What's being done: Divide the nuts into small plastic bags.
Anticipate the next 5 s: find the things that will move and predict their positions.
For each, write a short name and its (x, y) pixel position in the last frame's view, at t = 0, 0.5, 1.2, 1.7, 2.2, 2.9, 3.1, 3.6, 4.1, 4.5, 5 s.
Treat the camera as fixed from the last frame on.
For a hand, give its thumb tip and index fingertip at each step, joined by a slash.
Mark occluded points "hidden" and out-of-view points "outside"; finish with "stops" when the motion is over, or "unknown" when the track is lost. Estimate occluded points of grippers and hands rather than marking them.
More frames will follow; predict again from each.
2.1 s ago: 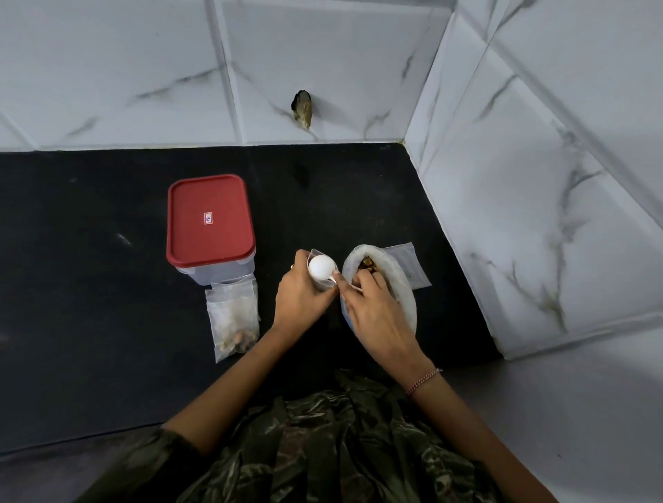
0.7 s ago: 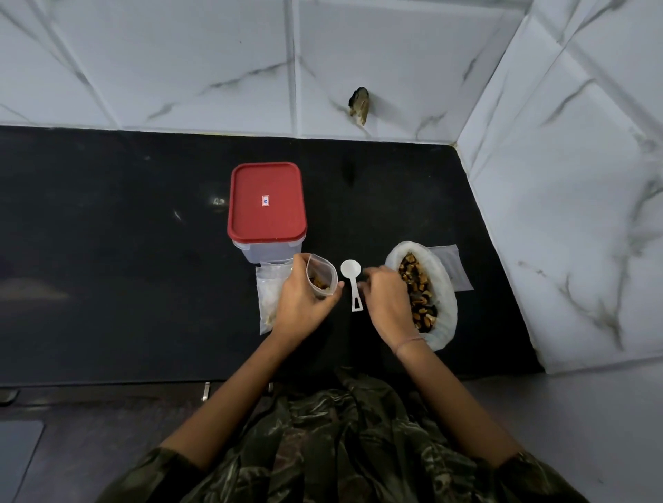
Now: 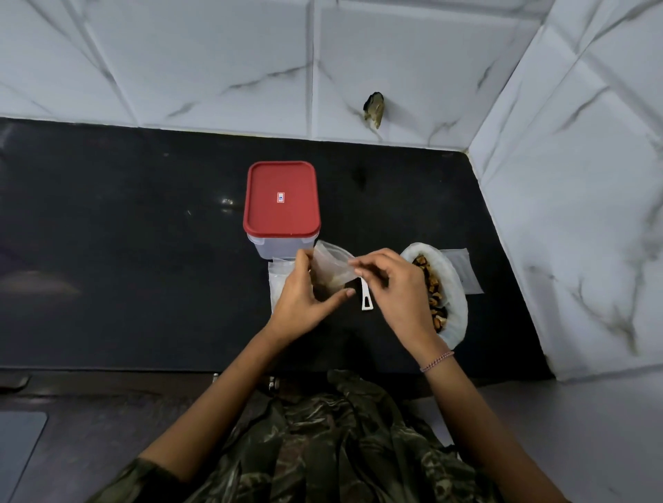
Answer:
small clear zip bag: (331, 270) (333, 277) (339, 277) (352, 274) (351, 277) (339, 270) (338, 268) (338, 269) (326, 268) (329, 269) (333, 268)
left hand: (352, 287)/(325, 263) (315, 264)/(317, 264) (325, 261)/(330, 259) (345, 265)/(345, 255) (338, 261)/(340, 259) (333, 256)/(332, 257) (334, 255)/(335, 254) (341, 253)/(342, 255) (326, 246)/(328, 252) (332, 247)/(335, 249) (324, 252)/(326, 252)
right hand: (358, 270)/(351, 260) (346, 268)/(347, 242) (333, 266)/(339, 255) (356, 261)/(355, 256) (356, 265)/(359, 259) (351, 259)/(349, 261) (350, 257)/(348, 260) (346, 272)/(340, 255) (346, 290)/(358, 282) (345, 249)/(344, 241) (350, 248)/(348, 246)

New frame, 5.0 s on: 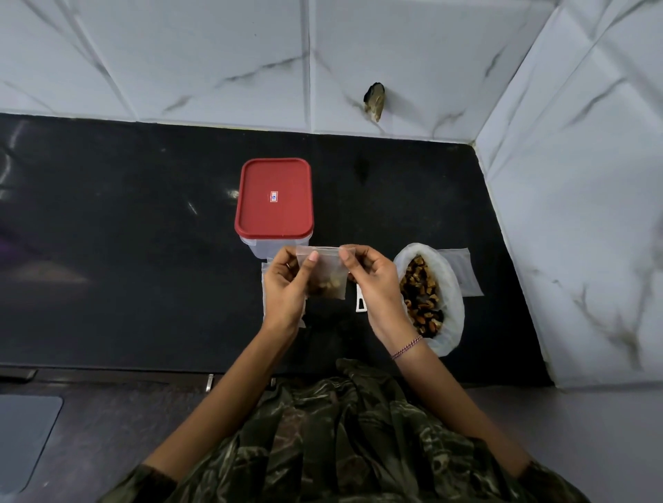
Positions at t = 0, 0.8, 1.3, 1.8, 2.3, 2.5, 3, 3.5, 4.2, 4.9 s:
small clear zip bag: (322, 273) (300, 302) (288, 305) (284, 300) stops
left hand: (313, 257)/(315, 256) (287, 282)/(291, 292) (268, 280)/(275, 288) (260, 282)/(252, 273) (271, 317)/(270, 291) (272, 319)/(270, 297) (272, 318)/(271, 300) (279, 304)/(266, 283) (442, 243)/(442, 238) (440, 249)/(436, 253)
right hand: (340, 253)/(339, 250) (318, 281)/(320, 294) (300, 279)/(308, 273) (290, 322)/(279, 305) (291, 318)/(286, 293) (295, 320)/(287, 297) (290, 320)/(286, 293) (295, 314)/(294, 282) (437, 252)/(441, 229) (464, 268)/(476, 250)

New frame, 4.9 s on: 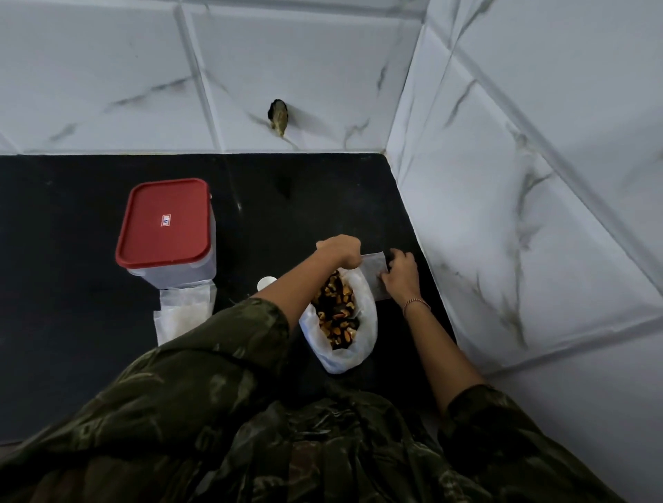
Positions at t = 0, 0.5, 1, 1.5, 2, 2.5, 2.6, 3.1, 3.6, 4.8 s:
small clear zip bag: (374, 276) (376, 267) (324, 227) (256, 241) (250, 251) (255, 265) (253, 263) (243, 268) (251, 268) (233, 282)
left hand: (353, 255)/(350, 259) (366, 240)/(362, 242) (319, 214)/(324, 207) (259, 226)/(264, 222) (243, 261)/(260, 233) (244, 270)/(265, 259) (240, 269)/(263, 256) (238, 260)/(248, 257) (244, 258)/(256, 247) (258, 294)/(248, 255)
right hand: (380, 272)/(390, 252) (386, 254)/(386, 251) (336, 225)/(334, 199) (265, 249)/(267, 235) (242, 269)/(250, 249) (246, 285)/(261, 263) (243, 286)/(255, 257) (238, 282)/(241, 274) (250, 280)/(258, 277) (223, 295)/(228, 290)

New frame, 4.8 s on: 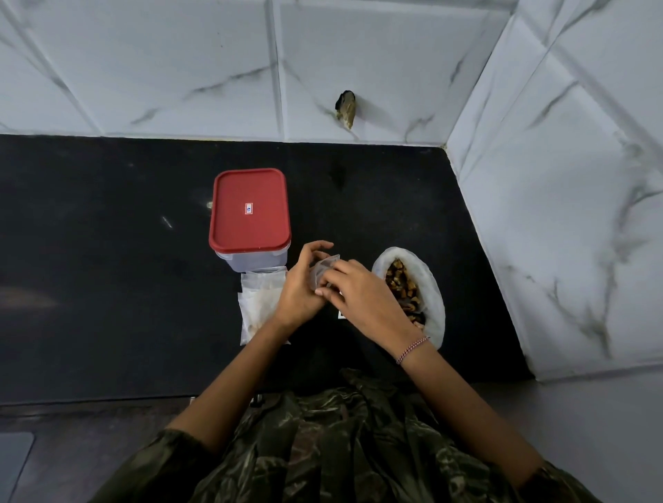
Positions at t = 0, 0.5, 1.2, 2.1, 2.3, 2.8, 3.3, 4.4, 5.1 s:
white plastic measuring spoon: (341, 300) (341, 300) (341, 300) (341, 300) (341, 269) (420, 321) (407, 297) (409, 284) (401, 293)
small clear zip bag: (324, 274) (324, 271) (321, 269) (317, 289) (320, 293) (345, 297) (366, 314) (367, 310) (376, 320)
left hand: (340, 285)/(330, 248) (339, 282)/(331, 241) (343, 279)/(329, 256) (352, 304)/(327, 269) (349, 307)/(328, 281) (371, 313)/(352, 283) (379, 326)/(368, 301) (379, 325)/(365, 300) (381, 329)/(375, 305)
right hand: (316, 286)/(317, 280) (325, 291)/(321, 282) (321, 281)/(325, 285) (333, 282)/(346, 286) (348, 276)/(348, 278) (433, 333)/(432, 326) (411, 309)/(411, 309) (413, 293)/(410, 278) (409, 290)/(403, 292)

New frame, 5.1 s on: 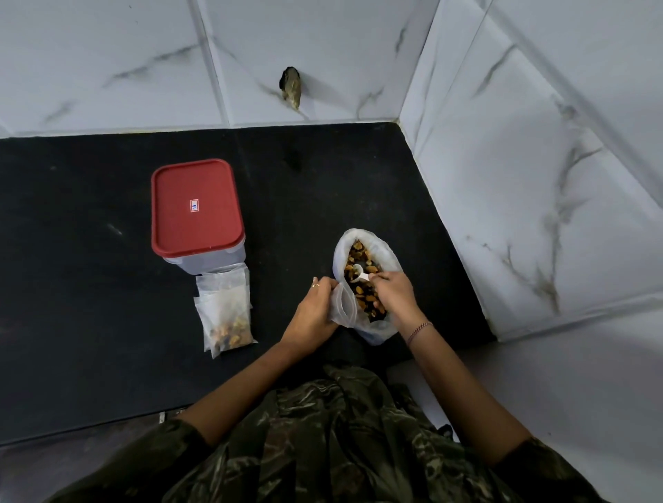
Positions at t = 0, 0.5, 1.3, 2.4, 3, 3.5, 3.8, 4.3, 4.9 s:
white plastic measuring spoon: (364, 277) (385, 273) (353, 262) (383, 248) (370, 261) (373, 270) (372, 269) (367, 274) (382, 270)
small clear zip bag: (343, 306) (331, 288) (329, 271) (323, 264) (334, 286) (336, 289) (336, 289) (336, 290) (326, 282)
left hand: (349, 315)/(341, 292) (343, 300)/(322, 271) (351, 277)/(329, 255) (343, 269)/(322, 253) (343, 293)/(330, 281) (347, 298)/(334, 283) (347, 298)/(335, 285) (350, 301)/(337, 285) (346, 292)/(328, 277)
right hand: (374, 272)/(367, 274) (394, 277)/(387, 279) (368, 264)/(357, 268) (398, 258)/(390, 251) (376, 288)/(379, 271) (380, 268)/(376, 265) (380, 263)/(377, 264) (372, 271)/(368, 278) (390, 277)/(386, 283)

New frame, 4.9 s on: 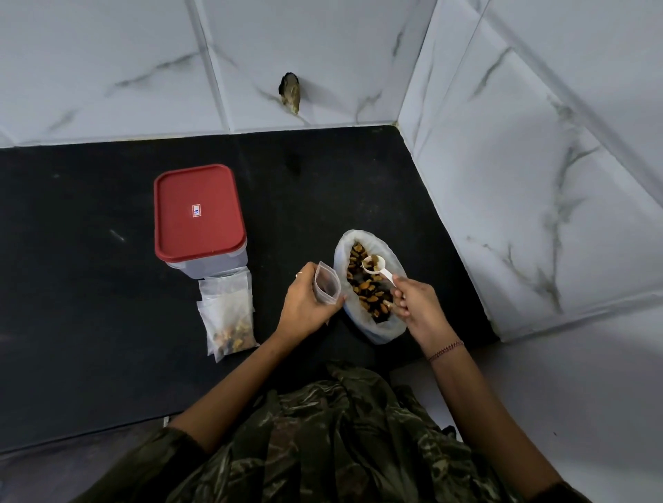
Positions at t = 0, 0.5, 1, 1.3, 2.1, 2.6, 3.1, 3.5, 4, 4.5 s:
white plastic measuring spoon: (383, 271) (348, 268) (325, 268) (343, 253) (369, 298) (360, 251) (363, 254) (363, 271) (384, 269) (345, 261)
small clear zip bag: (327, 284) (325, 271) (312, 265) (309, 260) (335, 291) (336, 295) (332, 287) (332, 289) (322, 283) (319, 267)
left hand: (348, 294)/(330, 280) (347, 277)/(325, 265) (331, 270)/(313, 254) (331, 263)/(308, 253) (351, 299)/(333, 284) (346, 303)/(331, 286) (353, 290)/(333, 282) (352, 297)/(337, 282) (345, 287)/(325, 275) (339, 271)/(318, 258)
right hand: (392, 278)/(387, 284) (362, 271)/(353, 272) (345, 286)/(336, 259) (358, 266)/(346, 252) (379, 320)/(377, 305) (363, 255)/(366, 254) (372, 257)/(370, 249) (372, 266)/(366, 275) (397, 272)/(391, 281) (362, 261)/(352, 270)

